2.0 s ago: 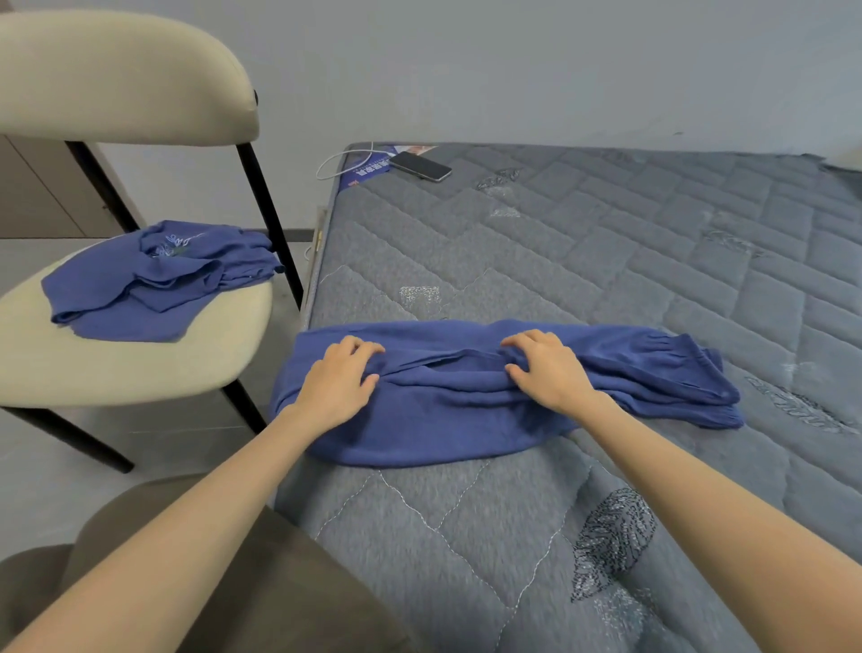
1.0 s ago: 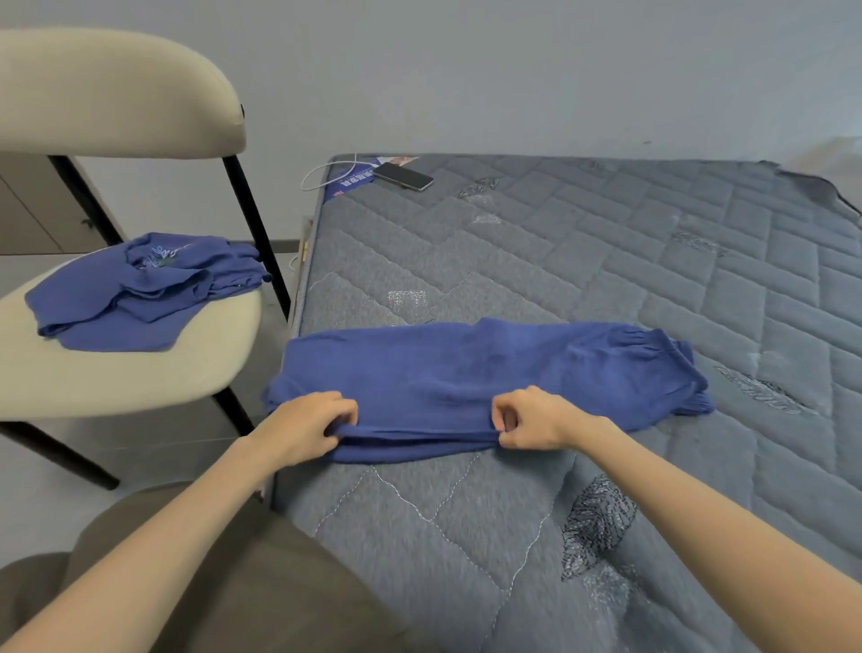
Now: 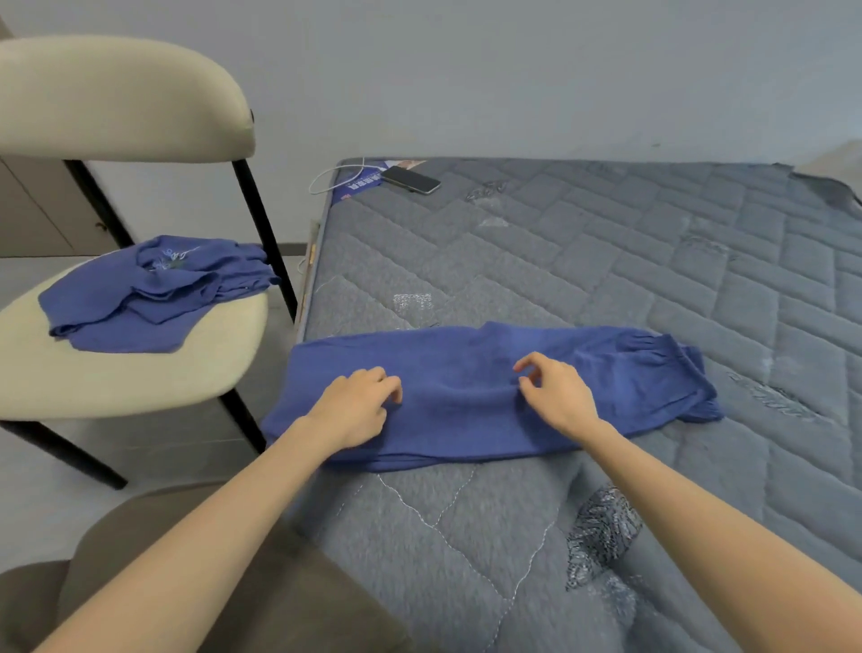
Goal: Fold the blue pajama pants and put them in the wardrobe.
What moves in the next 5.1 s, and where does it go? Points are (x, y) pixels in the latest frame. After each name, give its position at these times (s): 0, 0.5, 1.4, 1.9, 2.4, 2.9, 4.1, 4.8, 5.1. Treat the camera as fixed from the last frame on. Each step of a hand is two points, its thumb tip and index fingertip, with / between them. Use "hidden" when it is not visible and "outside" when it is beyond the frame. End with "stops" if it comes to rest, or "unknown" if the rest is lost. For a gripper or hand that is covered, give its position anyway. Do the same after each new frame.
blue pajama pants: (485, 393) (458, 394) (465, 398) (447, 395) (433, 397) stops
left hand: (376, 399)/(395, 394) (520, 373)/(527, 337) (551, 394)/(530, 355) (493, 358)/(484, 322) (491, 368)/(488, 341) (491, 398)/(489, 364) (425, 389)/(430, 371) (487, 437)/(484, 435) (536, 435)/(526, 412)
right hand: (526, 378)/(517, 370) (664, 367)/(701, 360) (677, 371)/(705, 391) (563, 327)/(576, 330) (577, 352)/(586, 348) (565, 359)/(572, 379) (487, 333)/(485, 322) (555, 363)/(553, 351) (554, 331)/(542, 320)

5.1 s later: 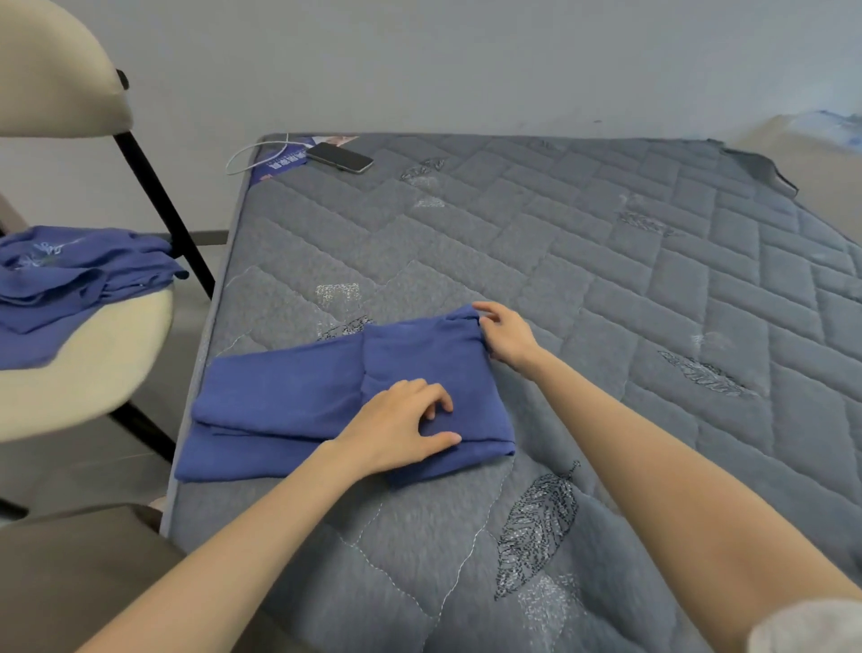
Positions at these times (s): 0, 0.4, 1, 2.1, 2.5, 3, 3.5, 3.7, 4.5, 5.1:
blue pajama pants: (357, 397) (355, 399) (354, 400) (284, 414) (297, 410) (278, 398) outside outside hidden hidden
left hand: (459, 436)/(451, 411) (492, 426)/(489, 431) (435, 370)/(438, 368) (198, 379)/(194, 372) (269, 375)/(248, 381) (219, 345)/(234, 363) outside outside unknown
right hand: (485, 319)/(474, 307) (479, 316)/(471, 317) (500, 309)/(505, 330) (319, 337)/(318, 333) (314, 371)/(338, 388) (302, 334)/(312, 356) outside outside unknown

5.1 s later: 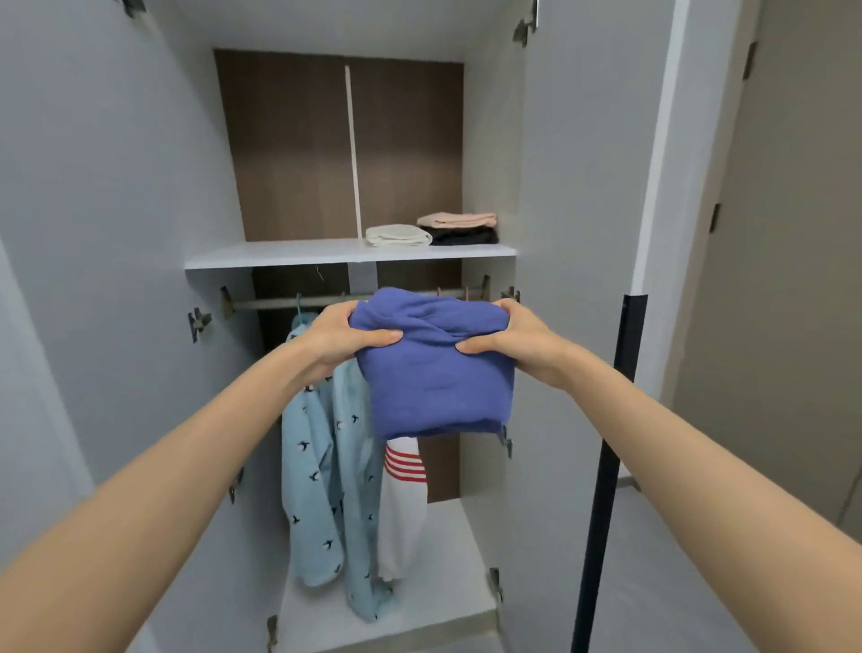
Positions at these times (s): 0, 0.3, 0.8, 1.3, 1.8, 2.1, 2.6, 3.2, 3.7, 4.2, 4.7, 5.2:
blue pajama pants: (435, 364) (424, 270) (403, 211) (397, 197) (397, 224) (393, 230) (393, 232) (394, 229) (395, 233) (395, 234) (396, 220) (396, 220)
left hand: (400, 340)/(394, 320) (394, 245)/(391, 237) (382, 181)/(379, 183) (379, 176)/(387, 186) (370, 220)/(373, 219) (368, 219)/(371, 229) (383, 219)/(375, 213) (376, 214)/(372, 207) (384, 211)/(384, 210) (385, 219)/(381, 217) (385, 197)/(380, 186) (398, 219)/(393, 206)
right hand: (455, 349)/(474, 319) (435, 239)/(448, 228) (415, 188)/(425, 172) (408, 171)/(416, 171) (406, 206)/(414, 204) (405, 214)/(413, 206) (395, 221)/(399, 217) (399, 213)/(399, 210) (397, 215)/(400, 210) (400, 220)/(403, 221) (411, 200)/(408, 188) (438, 226)/(433, 216)

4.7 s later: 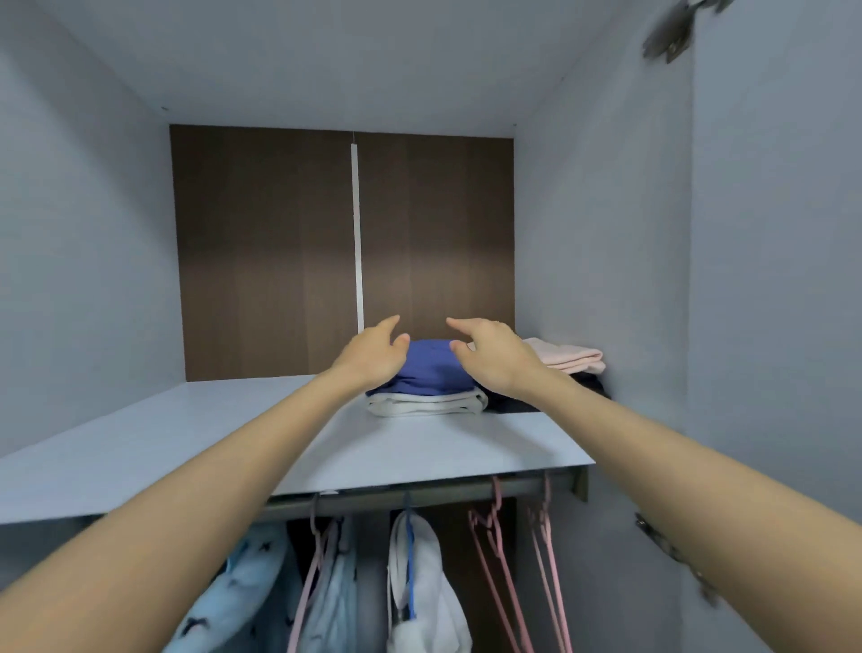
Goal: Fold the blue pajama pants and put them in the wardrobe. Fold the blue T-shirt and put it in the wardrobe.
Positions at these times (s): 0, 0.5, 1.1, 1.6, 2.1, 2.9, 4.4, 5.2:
left hand: (403, 333)/(395, 311) (438, 441)/(424, 388) unknown
right hand: (457, 340)/(448, 315) (555, 448)/(530, 405) unknown

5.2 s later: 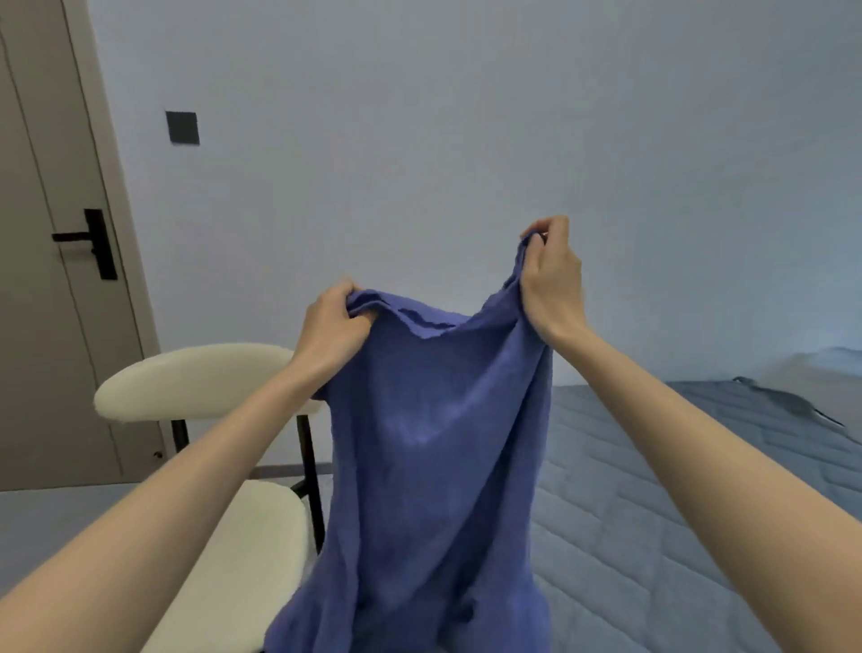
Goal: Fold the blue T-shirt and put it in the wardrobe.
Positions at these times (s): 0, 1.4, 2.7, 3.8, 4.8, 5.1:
blue embroidered T-shirt: (431, 464) (504, 376) outside (492, 607) (474, 606) (481, 606)
left hand: (360, 306)/(369, 309) (413, 352)/(433, 336) (455, 641)/(451, 648) (388, 514)/(391, 518) (368, 529)/(364, 552) (387, 567)/(376, 568)
right hand: (539, 239)/(525, 239) (602, 362)/(601, 338) (531, 637)/(526, 645) (459, 538)/(464, 511) (415, 497)/(401, 492) (394, 513)/(376, 504)

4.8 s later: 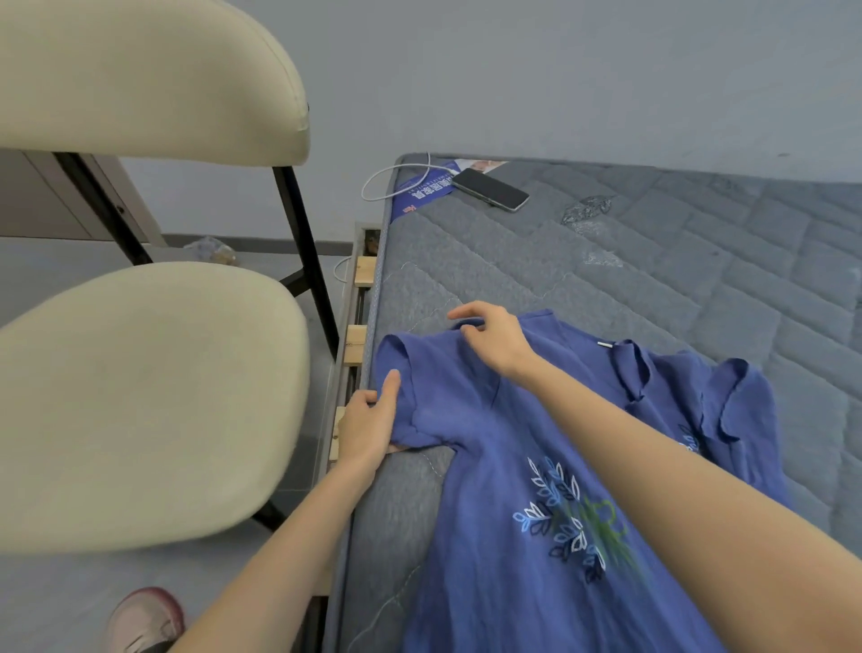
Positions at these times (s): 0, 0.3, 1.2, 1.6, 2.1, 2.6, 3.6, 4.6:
blue embroidered T-shirt: (566, 505) (574, 504) (613, 534) (601, 519) (599, 519) (593, 539) (604, 541) (642, 554)
left hand: (399, 373)/(391, 404) (428, 430)/(410, 427) (522, 431)/(526, 418) (496, 423)/(473, 432) (480, 415)/(450, 396) (610, 440)/(601, 393) (693, 491)/(686, 442) (689, 449)/(685, 409)
right hand: (473, 327)/(449, 315) (436, 346)/(408, 328) (608, 374)/(581, 370) (515, 339)/(507, 304) (513, 330)/(500, 307) (693, 438)/(734, 418) outside (842, 442)/(817, 444)

